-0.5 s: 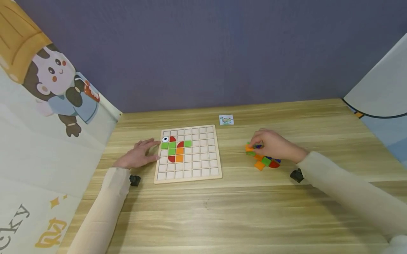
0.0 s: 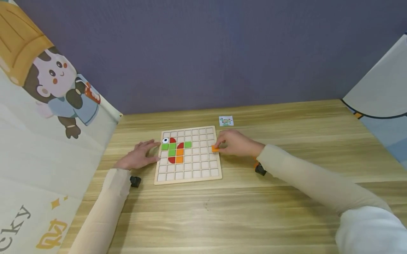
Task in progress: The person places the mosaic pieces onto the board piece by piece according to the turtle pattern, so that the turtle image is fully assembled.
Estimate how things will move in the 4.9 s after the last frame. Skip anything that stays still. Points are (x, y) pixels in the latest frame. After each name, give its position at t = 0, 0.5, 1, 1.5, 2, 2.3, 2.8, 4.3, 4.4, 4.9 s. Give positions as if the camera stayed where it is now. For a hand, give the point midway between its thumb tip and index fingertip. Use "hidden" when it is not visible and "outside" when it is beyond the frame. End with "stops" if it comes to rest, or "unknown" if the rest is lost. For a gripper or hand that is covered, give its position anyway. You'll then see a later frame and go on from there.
orange square tile: (216, 149) (197, 154) (188, 154) stops
green square tile: (250, 149) (250, 149) (250, 149) (250, 149) (250, 149) (250, 149) (250, 148) (201, 160) (195, 160) (186, 161)
right hand: (218, 151) (199, 155) (191, 156) (189, 156) (200, 154) (225, 148) (254, 153) (204, 162) (198, 163) (187, 164)

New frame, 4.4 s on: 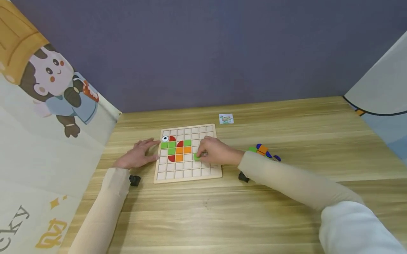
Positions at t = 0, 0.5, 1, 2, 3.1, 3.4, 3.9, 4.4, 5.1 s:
green square tile: (196, 157) (187, 157) stops
orange square tile: (263, 149) (263, 149) (263, 149) hidden (263, 150) (263, 148) (267, 142) (254, 139) (209, 141)
right hand: (200, 159) (189, 160) (190, 160) (234, 148) (264, 156) (266, 152) (270, 146) (256, 143) (210, 144)

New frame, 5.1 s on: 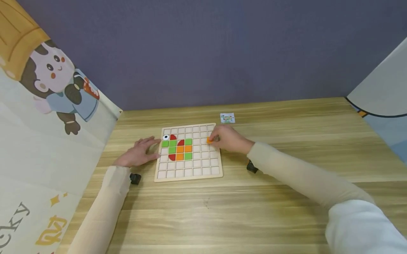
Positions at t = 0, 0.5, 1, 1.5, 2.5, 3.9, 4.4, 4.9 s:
orange square tile: (210, 140) (196, 141) stops
green square tile: hidden hidden hidden hidden (253, 150) (200, 149) (195, 148) (195, 148)
right hand: (211, 144) (198, 143) (198, 145) (225, 137) (255, 155) (202, 151) (197, 151) (198, 151)

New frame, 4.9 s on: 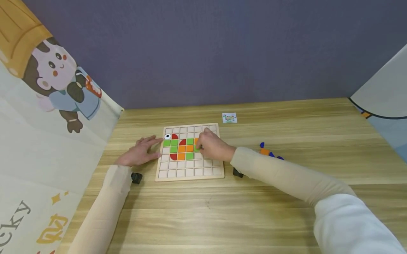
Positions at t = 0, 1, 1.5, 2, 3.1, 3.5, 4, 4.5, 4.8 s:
orange square tile: (265, 151) hidden hidden (264, 153) (233, 154) (210, 155) (198, 156) stops
right hand: (200, 151) (228, 145) (261, 155) (266, 157) (237, 158) (212, 159) (201, 159) (202, 159) (207, 157)

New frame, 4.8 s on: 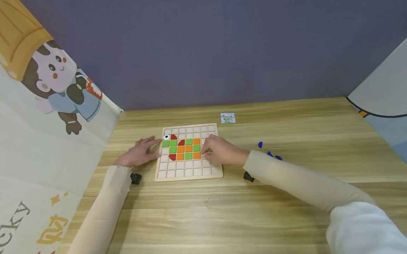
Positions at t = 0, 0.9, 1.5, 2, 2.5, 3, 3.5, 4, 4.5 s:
right hand: (205, 157) (258, 145) (275, 162) (280, 173) (279, 170) (280, 166) (279, 163) (281, 157) (278, 166)

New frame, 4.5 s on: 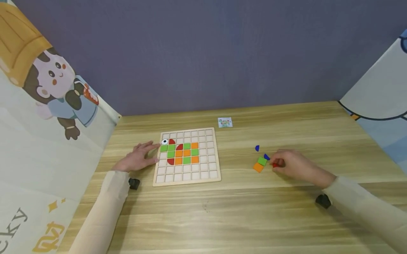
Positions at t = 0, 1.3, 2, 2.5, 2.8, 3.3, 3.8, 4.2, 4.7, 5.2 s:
red quarter-circle tile: (275, 165) (202, 143) stops
orange square tile: (258, 167) (258, 167) (258, 167) (258, 167) (258, 167) (260, 162) (255, 161) (237, 154) (215, 149) (204, 151)
right hand: (274, 168) (201, 145) (206, 140) (226, 139) (249, 139) (265, 165) (259, 164) (240, 158) (218, 152) (207, 154)

